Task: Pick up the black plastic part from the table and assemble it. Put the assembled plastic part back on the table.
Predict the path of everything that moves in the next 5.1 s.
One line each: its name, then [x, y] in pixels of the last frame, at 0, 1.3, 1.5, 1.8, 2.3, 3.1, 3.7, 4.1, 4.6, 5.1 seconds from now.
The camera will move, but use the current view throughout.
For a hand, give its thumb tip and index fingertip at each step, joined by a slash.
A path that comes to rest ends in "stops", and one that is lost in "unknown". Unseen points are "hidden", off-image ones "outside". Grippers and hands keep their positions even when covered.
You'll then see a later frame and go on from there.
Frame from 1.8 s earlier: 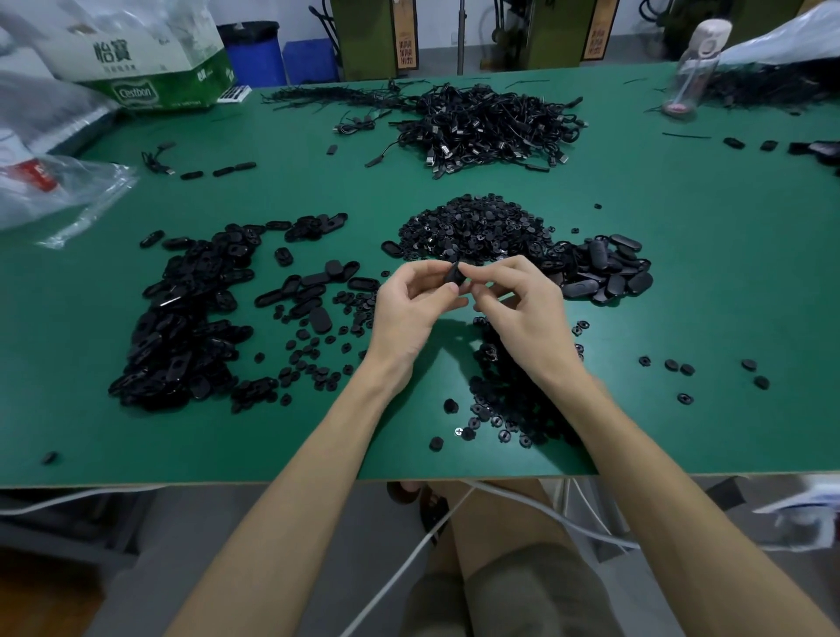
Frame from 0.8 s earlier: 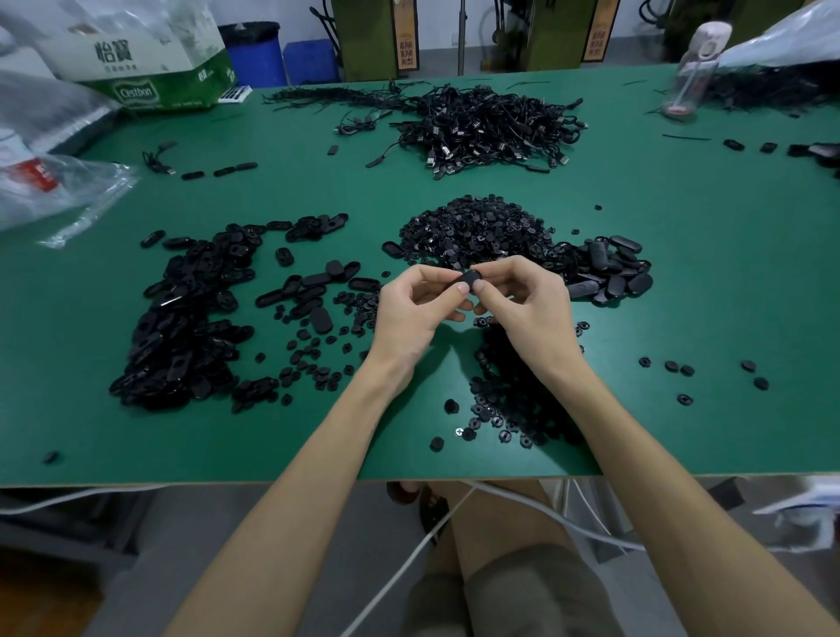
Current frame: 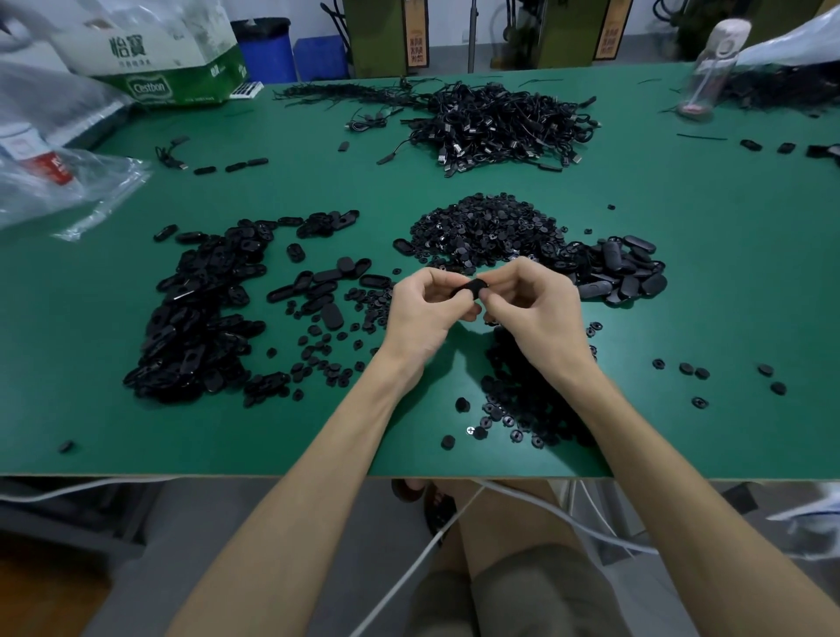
black oval plastic part: hidden hidden hidden hidden [470, 288] [478, 284] [468, 277] [475, 274] [479, 273] [487, 279]
left hand: [466, 301]/[465, 291] [204, 309]/[227, 307] [208, 307]/[232, 301] [270, 270]/[282, 275] [460, 292]/[465, 272] [475, 293]/[482, 267] [468, 284]/[466, 271] [470, 278]/[473, 263] [468, 286]/[474, 270] [477, 281]/[477, 259]
right hand: [488, 298]/[482, 288] [545, 277]/[577, 241] [531, 278]/[532, 253] [478, 303]/[480, 287] [475, 315]/[480, 308] [501, 284]/[501, 276] [501, 284]/[497, 274] [499, 279]/[493, 274] [499, 286]/[497, 276] [496, 282]/[501, 271]

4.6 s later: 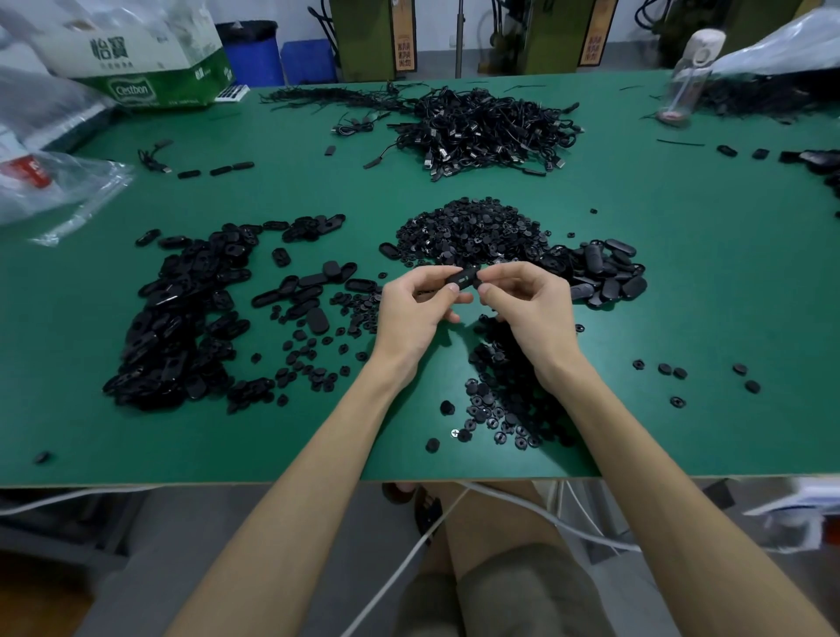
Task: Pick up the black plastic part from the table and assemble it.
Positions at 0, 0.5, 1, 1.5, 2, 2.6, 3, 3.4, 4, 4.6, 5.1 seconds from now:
left hand: [453, 290]/[458, 275] [462, 285]/[462, 264] [462, 292]/[463, 275] [460, 283]/[456, 284] [455, 279]/[461, 287] [450, 278]/[461, 281] [455, 278]/[461, 284] [456, 278]/[462, 282] [465, 288]/[468, 285] [472, 294]/[467, 294] [462, 296]/[471, 296]

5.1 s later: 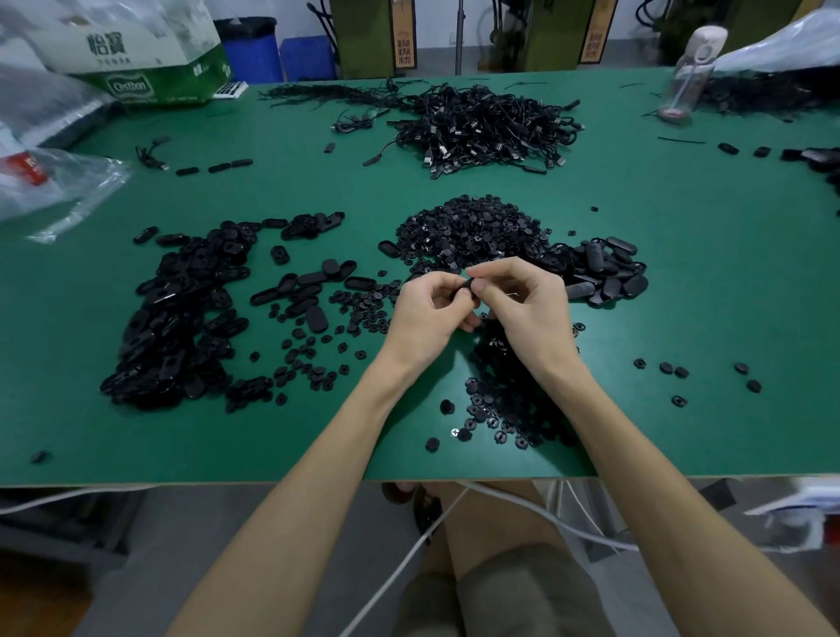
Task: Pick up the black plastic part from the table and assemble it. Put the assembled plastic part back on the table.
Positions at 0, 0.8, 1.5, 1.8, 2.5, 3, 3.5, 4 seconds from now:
left hand: [462, 295]/[472, 295] [465, 288]/[469, 283] [218, 300]/[219, 308] [202, 292]/[214, 301] [395, 291]/[398, 295] [418, 277]/[413, 284] [470, 274]/[475, 288] [456, 288]/[449, 271]
right hand: [480, 286]/[471, 276] [490, 282]/[474, 272] [523, 264]/[559, 235] [531, 268]/[544, 238] [526, 275]/[525, 247] [500, 278]/[488, 268] [477, 284]/[479, 278] [486, 279]/[485, 269]

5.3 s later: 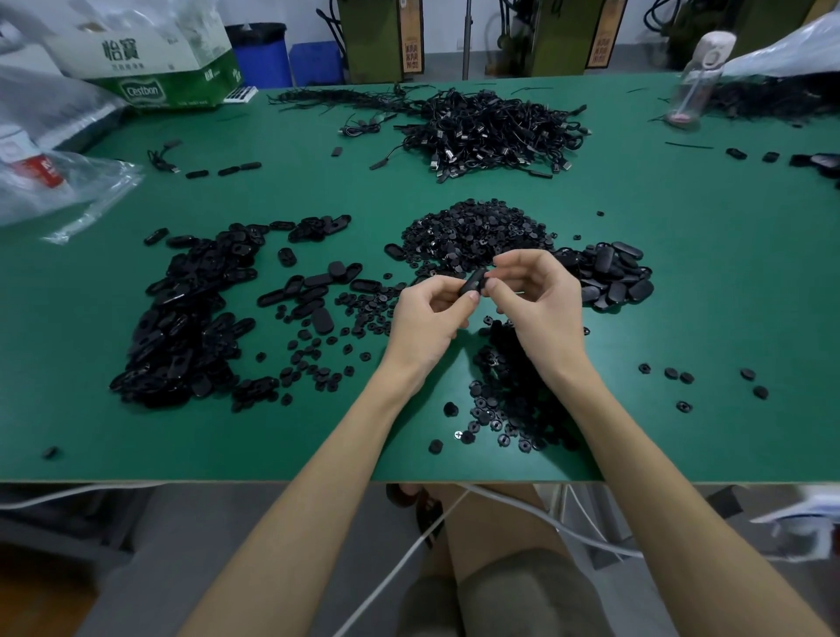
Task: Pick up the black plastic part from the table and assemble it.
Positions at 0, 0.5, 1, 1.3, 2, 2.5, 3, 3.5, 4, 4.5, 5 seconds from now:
right hand: [492, 285]/[498, 266] [489, 285]/[498, 262] [493, 285]/[488, 268] [491, 286]/[488, 271] [487, 288]/[483, 281] [484, 278]/[492, 266] [487, 281]/[484, 273] [492, 288]/[492, 277] [493, 291]/[490, 284] [486, 292]/[478, 285] [486, 281]/[484, 270]

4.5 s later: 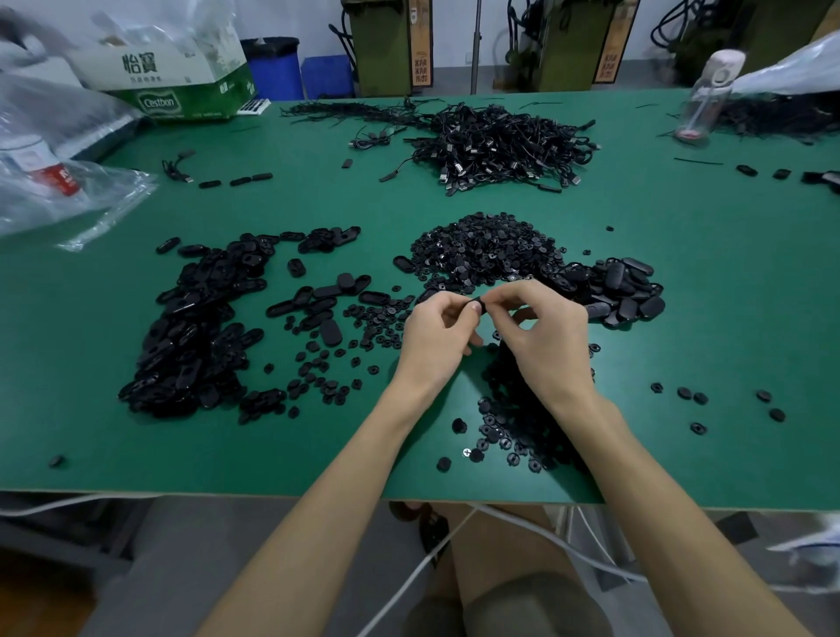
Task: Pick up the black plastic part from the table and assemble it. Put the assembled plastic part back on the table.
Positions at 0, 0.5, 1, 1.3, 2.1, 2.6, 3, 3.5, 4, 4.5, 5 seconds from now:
black oval plastic part: [478, 306] [481, 298] [486, 297] [481, 300] [479, 303] [496, 297] hidden hidden hidden hidden hidden
left hand: [470, 307]/[477, 313] [470, 300]/[474, 311] [481, 304]/[483, 311] [476, 306]/[482, 306] [478, 307]/[480, 309] [482, 306]/[483, 295] [393, 296]/[413, 283] [216, 324]/[230, 324] [292, 298]/[281, 283] [412, 305]/[424, 307] [455, 308]/[449, 313]
right hand: [495, 306]/[487, 300] [496, 296]/[493, 284] [498, 299]/[491, 284] [494, 301]/[488, 290] [493, 303]/[481, 291] [518, 294]/[502, 278] [568, 292]/[610, 261] [518, 289]/[523, 273] [455, 337]/[462, 312] [453, 337]/[458, 304] [467, 327]/[467, 297]

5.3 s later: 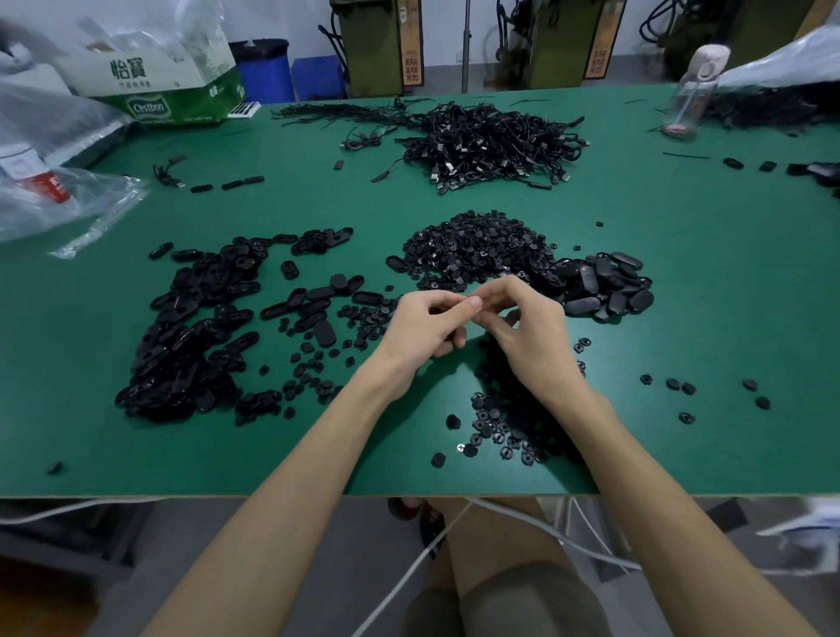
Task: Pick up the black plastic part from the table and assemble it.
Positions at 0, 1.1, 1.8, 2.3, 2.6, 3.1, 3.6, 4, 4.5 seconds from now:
left hand: [478, 299]/[479, 311] [457, 303]/[463, 295] [446, 298]/[451, 293] [440, 287]/[466, 309] [441, 292]/[458, 313] [453, 298]/[460, 307] [456, 307]/[457, 301] [453, 298]/[455, 300] [450, 292]/[448, 302]
right hand: [471, 309]/[475, 305] [485, 297]/[476, 297] [468, 315]/[461, 312] [472, 313]/[462, 307] [474, 310]/[475, 298] stops

